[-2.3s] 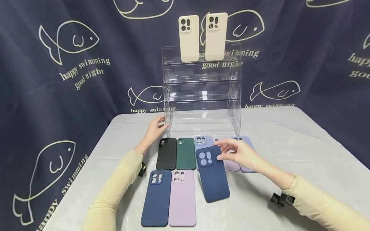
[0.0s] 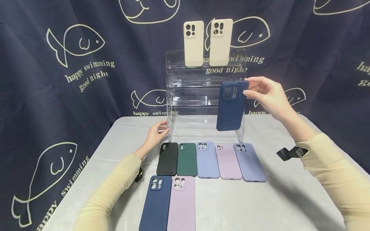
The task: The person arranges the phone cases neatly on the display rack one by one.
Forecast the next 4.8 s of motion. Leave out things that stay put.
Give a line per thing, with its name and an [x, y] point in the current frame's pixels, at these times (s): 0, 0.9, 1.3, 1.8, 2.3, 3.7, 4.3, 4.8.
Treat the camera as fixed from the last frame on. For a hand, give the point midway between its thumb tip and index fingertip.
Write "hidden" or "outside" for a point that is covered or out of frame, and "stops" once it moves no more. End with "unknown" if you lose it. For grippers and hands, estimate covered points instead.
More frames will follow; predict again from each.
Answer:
navy blue phone case: [232, 106] [232, 74] [230, 64] [227, 57] [226, 62] [220, 63] stops
right hand: [248, 86] [249, 54] [246, 44] [244, 39] [238, 45] [240, 62] [238, 74] [234, 88]

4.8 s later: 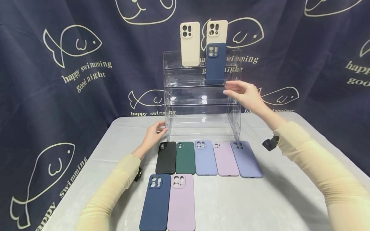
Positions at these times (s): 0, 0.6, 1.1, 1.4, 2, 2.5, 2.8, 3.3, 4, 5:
lilac phone case with large camera cutout: [182, 202] [182, 202] [182, 202] [182, 202] [182, 202] [182, 202] [182, 202] [183, 202] [183, 204] [186, 189]
right hand: [230, 88] [219, 109] [208, 124] [204, 132] [194, 153] [190, 167] [189, 177] [189, 179] [192, 185] [196, 171]

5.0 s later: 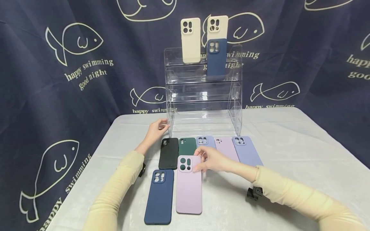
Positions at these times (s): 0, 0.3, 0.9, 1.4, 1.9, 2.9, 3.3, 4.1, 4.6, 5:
lilac phone case with large camera cutout: [189, 184] [192, 180] [195, 165] [200, 150] [202, 130] [204, 92] [202, 76] [198, 54] [196, 58] [197, 62]
right hand: [198, 166] [199, 159] [201, 146] [208, 130] [212, 111] [217, 73] [216, 58] [211, 35] [208, 40] [210, 45]

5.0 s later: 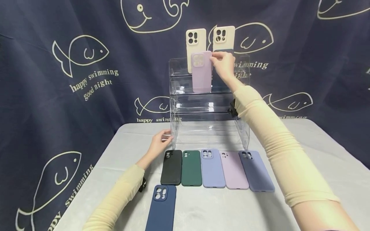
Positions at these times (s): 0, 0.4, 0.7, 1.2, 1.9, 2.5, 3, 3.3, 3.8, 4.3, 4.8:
right hand: [215, 55] [210, 71] [210, 75] [211, 73] [229, 71] [241, 86] [250, 105] [254, 114] [255, 127] [250, 128] [250, 128]

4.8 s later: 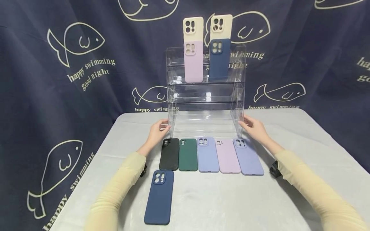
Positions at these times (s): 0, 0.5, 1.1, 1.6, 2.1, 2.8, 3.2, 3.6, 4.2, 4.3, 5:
navy blue phone case: [159, 197] [159, 197] [159, 197] [159, 197] [159, 197] [159, 197] [158, 197] [158, 197] [157, 195] [158, 194] [163, 177]
left hand: [173, 124] [173, 124] [172, 124] [168, 133] [163, 149] [161, 169] [160, 174] [160, 175] [158, 173] [159, 171] [165, 154]

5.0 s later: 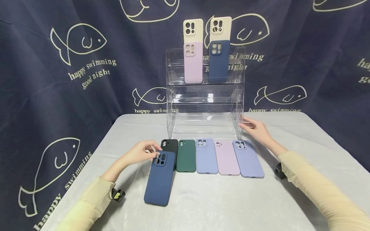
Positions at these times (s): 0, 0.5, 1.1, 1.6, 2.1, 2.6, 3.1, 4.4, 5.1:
navy blue phone case: [160, 178] [169, 159] [180, 140] [190, 128] [197, 113] [205, 98] [214, 81] [220, 81] [219, 82]
left hand: [163, 154] [168, 137] [176, 120] [186, 108] [193, 95] [200, 78] [207, 62] [218, 64] [208, 72]

